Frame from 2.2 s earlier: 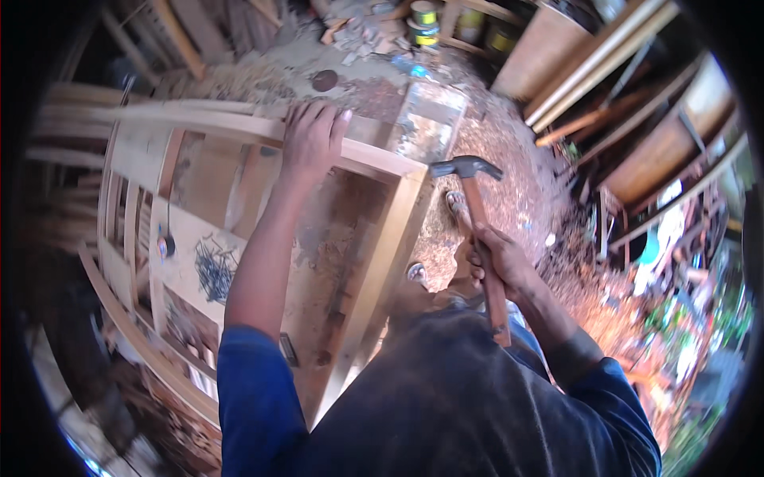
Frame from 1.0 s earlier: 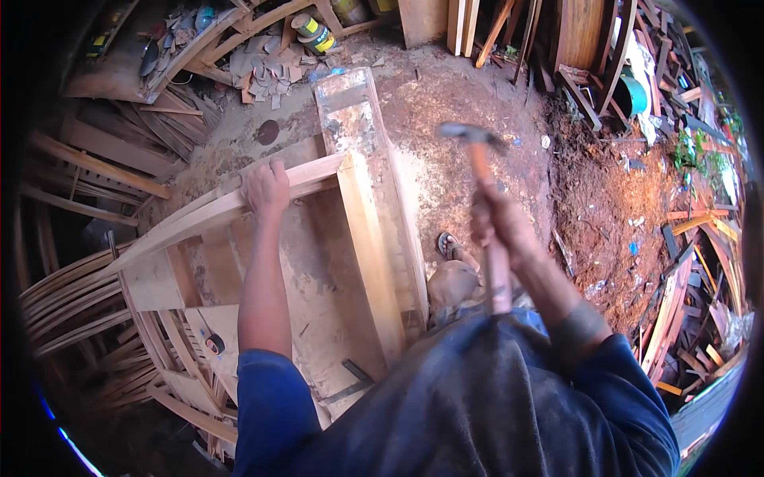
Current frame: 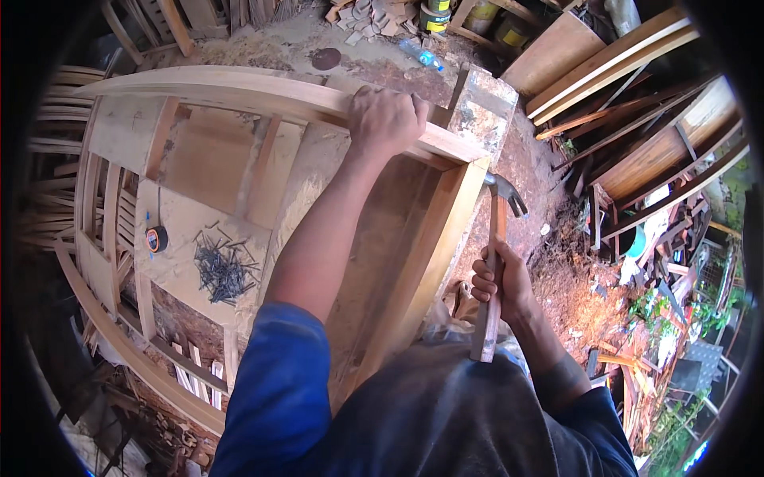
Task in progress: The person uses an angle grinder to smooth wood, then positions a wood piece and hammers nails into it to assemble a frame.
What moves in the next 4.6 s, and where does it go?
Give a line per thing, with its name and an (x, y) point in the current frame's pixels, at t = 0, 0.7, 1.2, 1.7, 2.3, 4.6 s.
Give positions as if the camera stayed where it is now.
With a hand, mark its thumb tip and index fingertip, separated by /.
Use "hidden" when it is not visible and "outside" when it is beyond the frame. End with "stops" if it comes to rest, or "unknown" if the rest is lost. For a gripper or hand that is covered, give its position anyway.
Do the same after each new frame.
claw hammer with wooden handle: (497, 238) (504, 253) (556, 221) (526, 159) (547, 70) (584, 258)
light wooden frame: (439, 238) (434, 229) (455, 227) (434, 212) (436, 216) (428, 231)
left hand: (419, 100)/(402, 110) (408, 94)/(386, 107) (453, 180)/(424, 145) (450, 224)/(412, 218) (442, 231)/(415, 219) (405, 100)/(381, 117)
right hand: (497, 238)/(489, 257) (500, 246)/(486, 264) (560, 227)/(559, 244) (542, 165)/(533, 181) (547, 69)/(557, 88) (588, 251)/(577, 258)

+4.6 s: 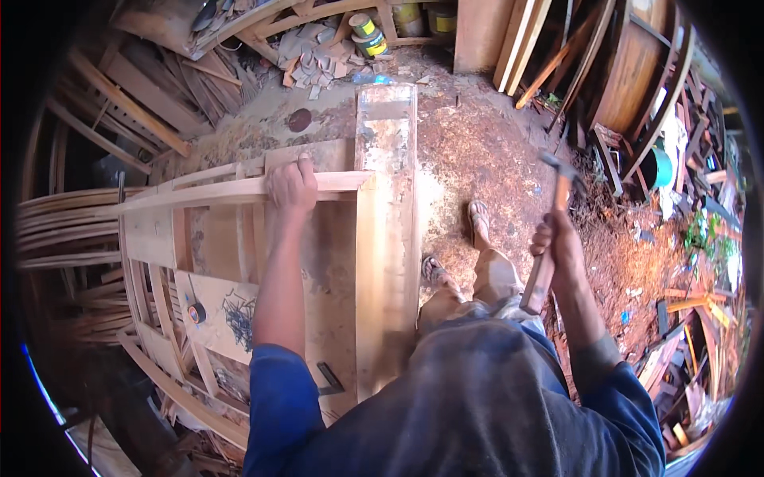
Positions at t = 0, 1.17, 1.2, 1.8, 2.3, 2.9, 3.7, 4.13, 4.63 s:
claw hammer with wooden handle: (556, 215) (447, 235) (454, 231) (435, 152) (436, 143) (557, 242) (559, 371) (527, 425) (456, 465)
light wooden frame: (369, 250) (366, 258) (365, 256) (371, 240) (374, 240) (368, 409) (371, 443) (364, 455) (372, 452)
left hand: (306, 153)/(303, 172) (315, 161)/(310, 164) (318, 165)/(310, 161) (386, 271)/(354, 269) (381, 272)/(351, 263) (400, 373)/(373, 359) (377, 463)/(354, 453) (373, 463)/(356, 452) (387, 463)/(369, 449)
right hand: (557, 205)/(548, 217) (440, 251)/(448, 257) (447, 251)/(454, 254) (472, 170)/(463, 169) (471, 158)/(458, 153) (538, 230)/(551, 232) (551, 367)/(558, 371) (521, 422)/(524, 421) (451, 461)/(452, 463)

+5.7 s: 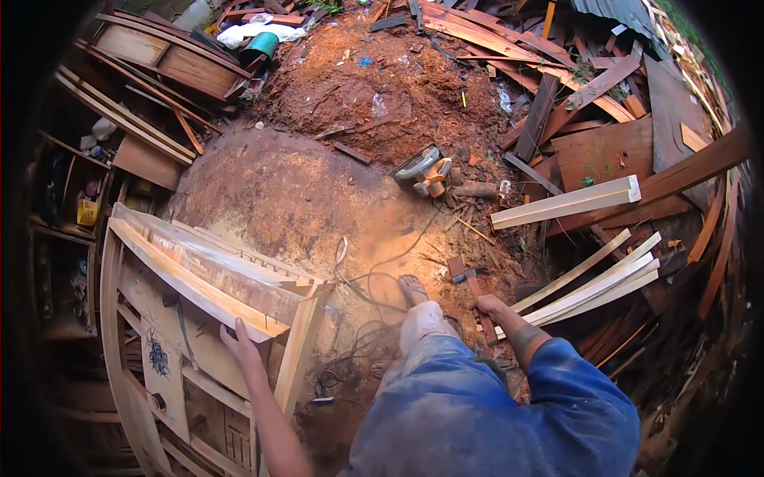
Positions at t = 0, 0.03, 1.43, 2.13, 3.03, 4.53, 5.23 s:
claw hammer with wooden handle: (477, 296) (479, 298) (263, 375) hidden hidden (471, 288) (477, 275)
light wooden frame: (185, 277) (186, 279) (199, 287) stops
long mitred wood piece: (290, 372) (290, 372) (290, 372) hidden hidden (275, 433) (261, 438)
left hand: (239, 325)/(223, 326) (241, 330)/(225, 329) (249, 354)/(248, 350) (245, 371)/(250, 390) (250, 376)/(248, 393) (313, 366)/(283, 349) (276, 401)/(260, 395)
right hand: (468, 305)/(473, 309) (469, 308)/(473, 310) (446, 218)/(445, 205) (438, 179)/(425, 167) (413, 162)/(408, 167) (450, 255)/(459, 264) (457, 253)/(463, 259)

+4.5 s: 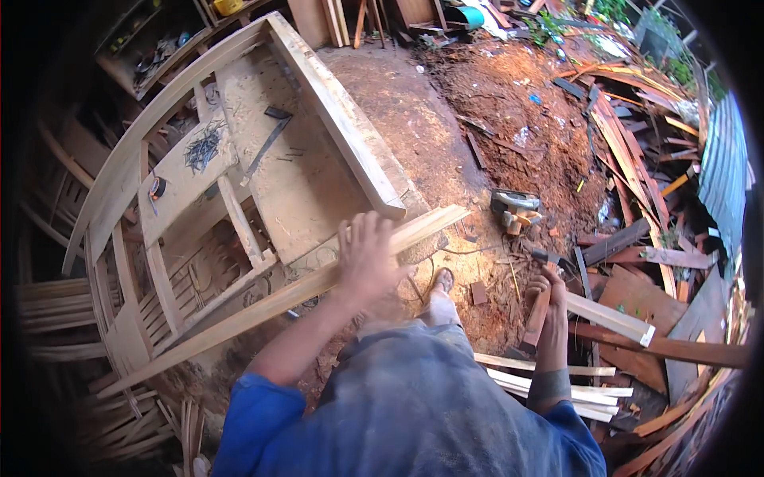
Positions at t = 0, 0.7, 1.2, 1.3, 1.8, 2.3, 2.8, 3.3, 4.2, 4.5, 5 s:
claw hammer with wooden handle: (541, 298) (537, 297) (512, 251) (502, 240) (482, 211) (475, 213) (470, 209) (520, 171) (461, 234) (553, 164) (539, 176)
long mitred wood piece: (281, 301) (254, 291) (264, 272) (268, 268) (269, 256) (277, 246) (284, 240) (290, 235) (273, 240) (271, 244) (275, 257)
left hand: (411, 261)/(398, 228) (318, 271)/(306, 254) (361, 241)/(390, 219) (361, 243)/(391, 220) (365, 237)/(397, 213) (358, 238)/(394, 215) (362, 237)/(391, 217) (359, 238)/(388, 217) (363, 240)/(388, 215) (354, 241)/(366, 210) (346, 256)/(336, 233)
right hand: (544, 265)/(547, 275) (535, 272)/(536, 279) (506, 255)/(506, 263) (504, 247)/(502, 259) (482, 218)/(483, 236) (477, 216)/(479, 233) (477, 214)/(477, 233) (521, 183)/(515, 195) (488, 219)/(488, 232) (556, 172)/(550, 185) (539, 184)/(534, 201)

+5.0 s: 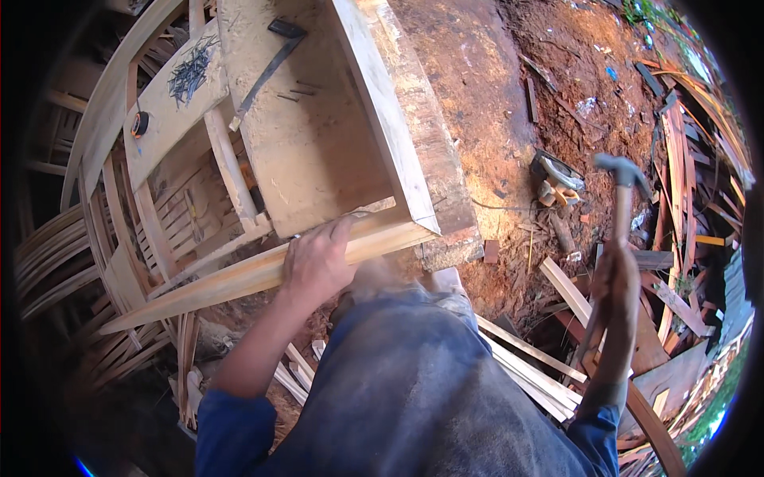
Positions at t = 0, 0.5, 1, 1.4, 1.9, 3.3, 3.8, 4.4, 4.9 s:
claw hammer with wooden handle: (621, 233) (588, 214) (629, 204) (599, 210) (608, 214) (482, 271) (383, 355) (353, 321) (357, 284)
light wooden frame: (386, 107) (386, 107) (386, 107) (386, 107) (386, 107) (386, 107) (355, 31) (361, 43) (368, 44)
long mitred wood piece: (265, 272) (275, 269) (275, 276) (270, 276) (274, 275) (220, 312) (220, 312) (235, 326) (240, 329)
left hand: (359, 252)/(351, 219) (353, 253)/(346, 219) (351, 253)/(341, 221) (348, 253)/(339, 221) (351, 251)/(342, 220) (343, 220)/(340, 191) (430, 124)/(412, 113) (435, 116)/(419, 107) (431, 117)/(416, 108)
right hand: (616, 241)/(602, 257) (591, 218)/(582, 234) (619, 207)/(605, 221) (589, 218)/(577, 233) (591, 219)/(578, 231) (482, 284)/(477, 300) (393, 350)/(375, 341) (374, 344)/(358, 335) (364, 320)/(347, 312)

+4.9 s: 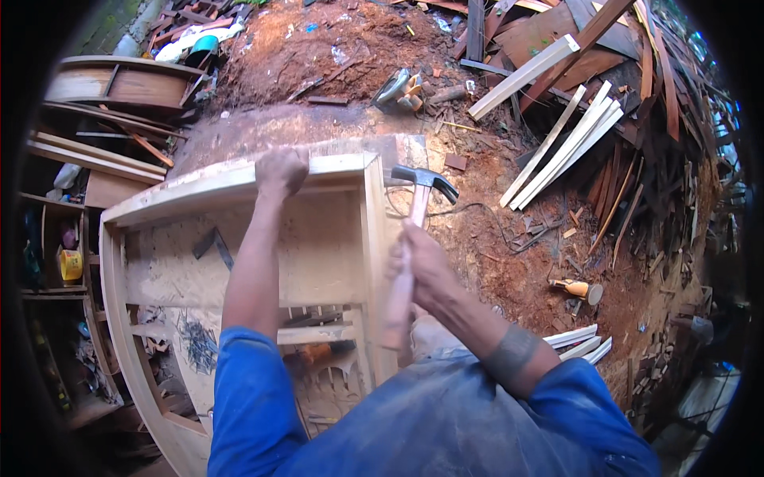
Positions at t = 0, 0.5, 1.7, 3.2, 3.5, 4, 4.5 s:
claw hammer with wooden handle: (412, 233) (446, 228) (405, 234) (508, 222) (388, 240) (393, 237) (400, 227)
light wooden frame: (239, 181) (229, 185) (225, 192) (219, 196) (223, 190) (218, 193) (217, 193)
long mitred wood piece: (378, 274) (370, 275) (321, 266) (350, 265) (352, 258) (347, 258) (361, 263)
left hand: (302, 152)/(295, 166) (291, 151)/(285, 166) (292, 156)/(286, 171) (281, 158)/(273, 171) (283, 161)/(275, 175) (274, 154)/(267, 168) (269, 155)/(262, 168)
right hand: (447, 235)/(437, 249) (474, 215)/(462, 229) (400, 229)/(390, 250) (507, 219)/(492, 227) (391, 235)/(382, 252) (391, 225)/(381, 246) (397, 218)/(394, 235)

